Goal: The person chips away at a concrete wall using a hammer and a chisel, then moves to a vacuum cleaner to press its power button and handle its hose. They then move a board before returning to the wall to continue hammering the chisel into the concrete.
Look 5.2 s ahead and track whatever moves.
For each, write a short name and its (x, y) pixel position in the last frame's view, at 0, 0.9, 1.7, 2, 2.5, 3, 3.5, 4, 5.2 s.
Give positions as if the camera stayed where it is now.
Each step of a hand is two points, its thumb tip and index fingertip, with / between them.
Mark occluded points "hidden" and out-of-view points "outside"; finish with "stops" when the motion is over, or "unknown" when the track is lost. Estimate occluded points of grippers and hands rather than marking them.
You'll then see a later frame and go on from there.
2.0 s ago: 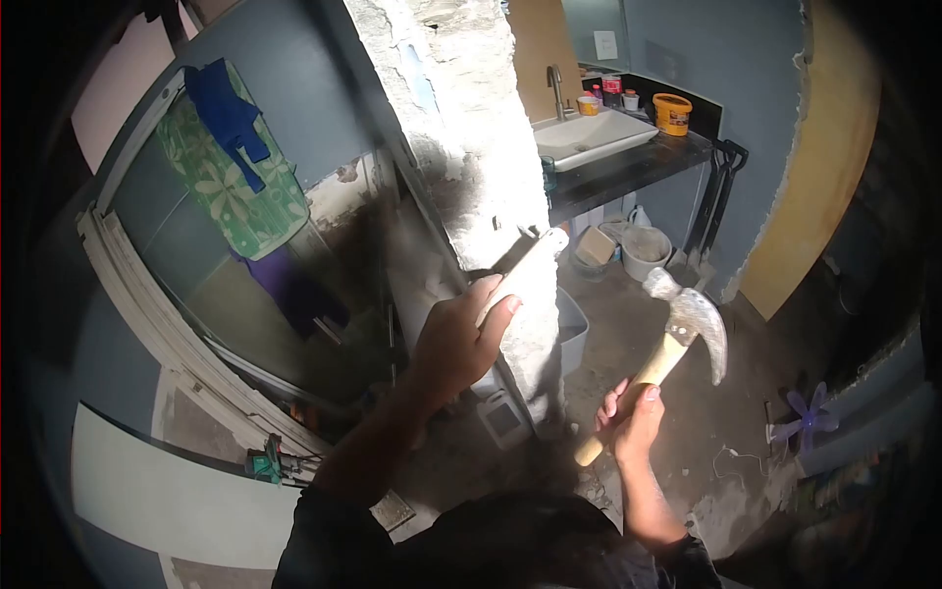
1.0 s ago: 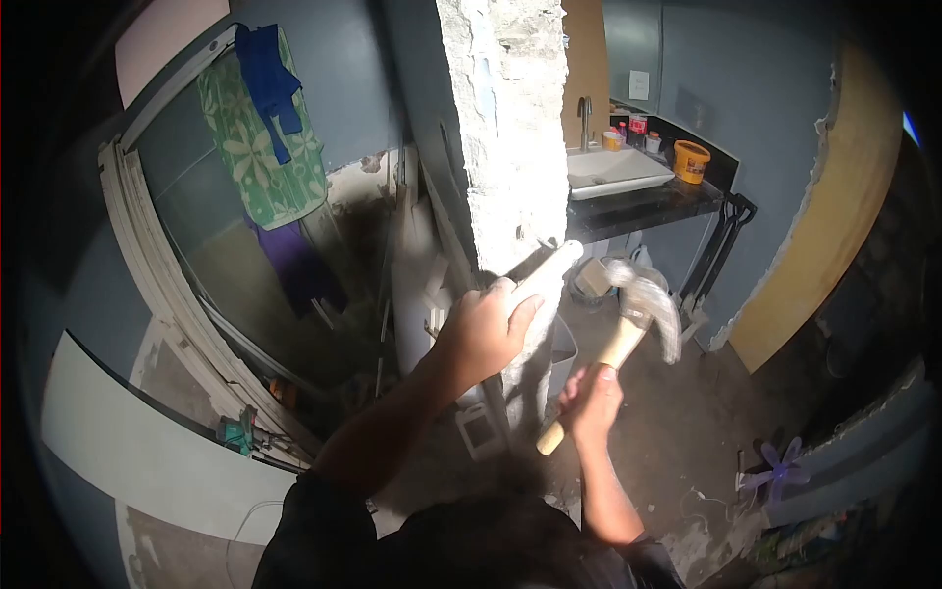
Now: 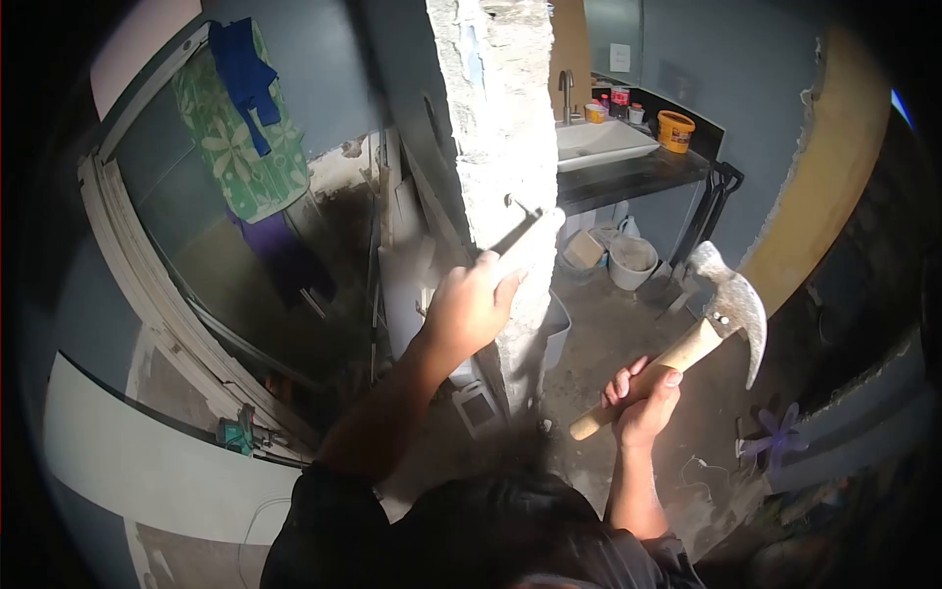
claw hammer with wooden handle: (689, 350) (586, 273) (591, 418) (645, 381) (686, 388) (636, 350) (605, 161) (508, 147) (541, 110)
chisel (pale stick handle with nail tip): (523, 247) (386, 376) (478, 371) (536, 270) (530, 246) (454, 235) (437, 213) (433, 218) (431, 231)
left hand: (520, 272)/(498, 273) (386, 398)/(381, 400) (470, 392)/(459, 375) (523, 301)/(511, 274) (522, 271)/(510, 268) (428, 248)/(431, 264) (414, 222)/(413, 245) (411, 236)/(411, 240) (419, 242)/(418, 242)
right hand: (685, 374)/(638, 367) (573, 304)/(551, 319) (583, 443)/(590, 451) (624, 401)/(615, 408) (674, 411)/(629, 378) (612, 382)/(615, 389) (575, 268)/(618, 261) (500, 237)/(540, 258) (458, 237)/(500, 242)

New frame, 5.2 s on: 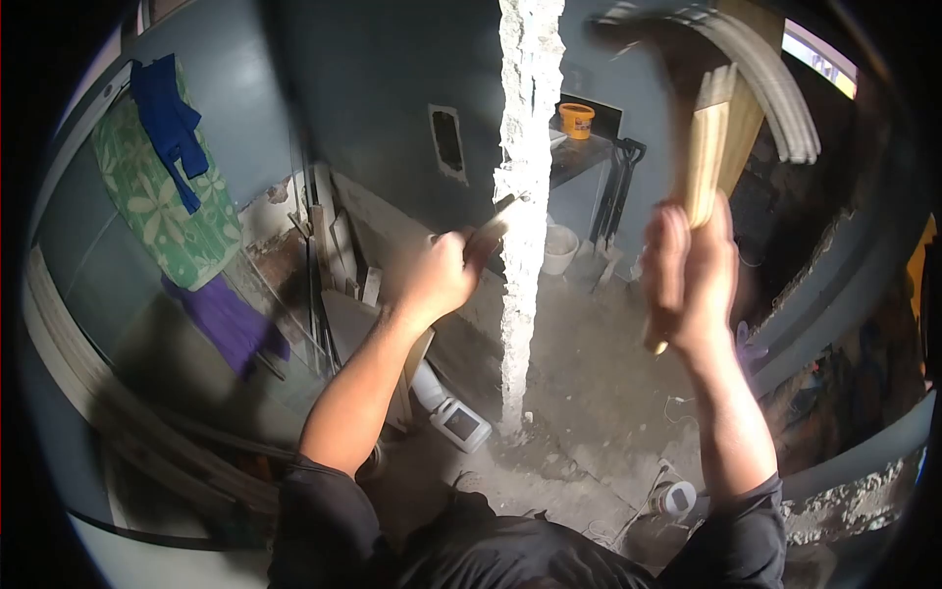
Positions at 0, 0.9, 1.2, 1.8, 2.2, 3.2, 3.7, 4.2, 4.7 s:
claw hammer with wooden handle: (705, 147) (636, 204) (640, 186) (660, 175) (616, 139) (678, 164) (596, 157) (578, 198) (565, 416)
chisel (pale stick handle with nail tip): (490, 233) (476, 199) (467, 219) (474, 216) (472, 220) (467, 223) (469, 227) (473, 229) (488, 326)
left hand: (484, 243)/(473, 246) (461, 216)/(455, 236) (455, 231)/(446, 238) (458, 228)/(449, 235) (458, 230)/(451, 236) (454, 236)/(451, 245) (459, 241)/(454, 249) (463, 242)/(454, 248) (473, 338)/(473, 315)
right hand: (657, 210)/(665, 212) (618, 276)/(638, 293) (609, 272)/(622, 267) (600, 250)/(611, 256) (573, 220)/(590, 223) (586, 240)/(602, 240) (531, 237)/(563, 256) (534, 263)/(559, 266) (541, 431)/(549, 446)

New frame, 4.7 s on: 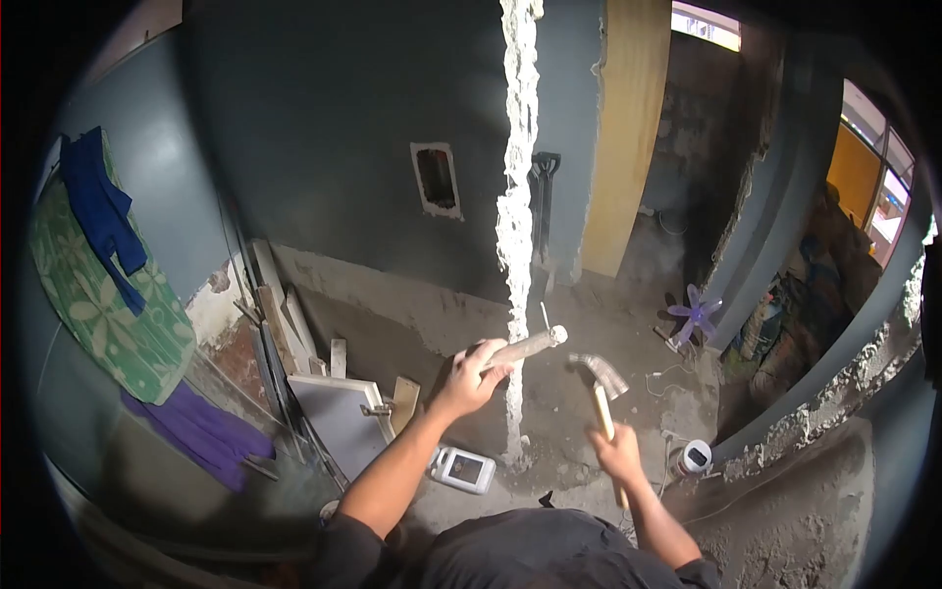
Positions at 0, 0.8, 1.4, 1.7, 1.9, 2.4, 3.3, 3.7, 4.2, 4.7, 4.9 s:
claw hammer with wooden handle: (603, 409) (609, 441) (565, 354) (551, 351) (584, 389) (561, 404) (532, 345) (533, 336) (573, 389) (582, 406) (595, 409)
chisel (pale stick handle with nail tip): (521, 349) (499, 275) (492, 272) (491, 271) (492, 270) (493, 269) (491, 265) (491, 260) (491, 275) (539, 327) (514, 278)
left hand: (511, 365)/(502, 344) (482, 294)/(475, 279) (472, 288)/(469, 280) (472, 287)/(468, 278) (471, 283)/(468, 277) (470, 285)/(469, 280) (469, 284)/(467, 279) (472, 276)/(469, 271) (466, 292)/(466, 272) (511, 335)/(513, 322) (497, 294)/(493, 285)
right hand: (589, 430)/(599, 441) (557, 392)/(555, 405) (532, 355)/(532, 373) (524, 354)/(524, 373) (532, 364)/(535, 381) (520, 369)/(521, 387) (510, 356)/(511, 355) (515, 346)/(515, 346) (528, 387)/(529, 405) (542, 406)/(542, 425) (559, 411)/(559, 428)

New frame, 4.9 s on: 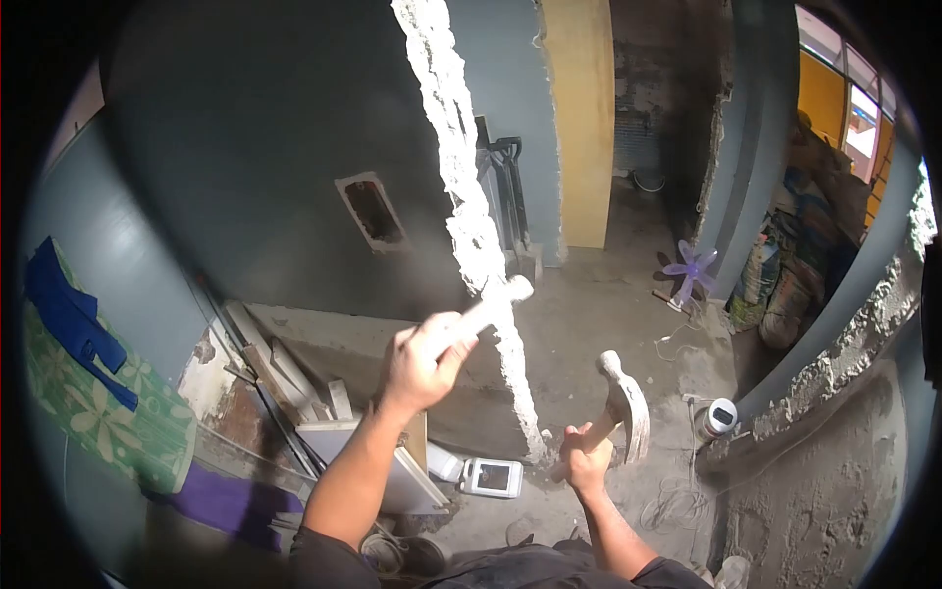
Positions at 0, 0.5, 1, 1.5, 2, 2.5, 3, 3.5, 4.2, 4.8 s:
claw hammer with wooden handle: (608, 420) (606, 426) (546, 366) (598, 401) (555, 380) (584, 468) (631, 368) (589, 264) (686, 215) (585, 243)
chisel (pale stick handle with nail tip): (486, 311) (486, 312) (480, 309) (475, 311) (473, 309) (552, 403) (503, 265) (502, 259) (496, 248) (503, 247)
left hand: (469, 335)/(463, 324) (480, 336)/(467, 338) (471, 336)/(458, 336) (466, 333)/(456, 332) (465, 328)/(457, 329) (526, 411)/(523, 404) (503, 300)/(489, 307) (512, 290)/(503, 309) (512, 284)/(510, 302) (520, 278)/(515, 298)
right hand: (570, 430)/(574, 448) (565, 407)/(565, 405) (535, 392)/(533, 383) (546, 390)/(544, 396) (529, 384)/(528, 385) (587, 500)/(591, 495) (625, 403)/(621, 403) (601, 311)/(612, 321) (632, 284)/(633, 290) (596, 293)/(606, 297)

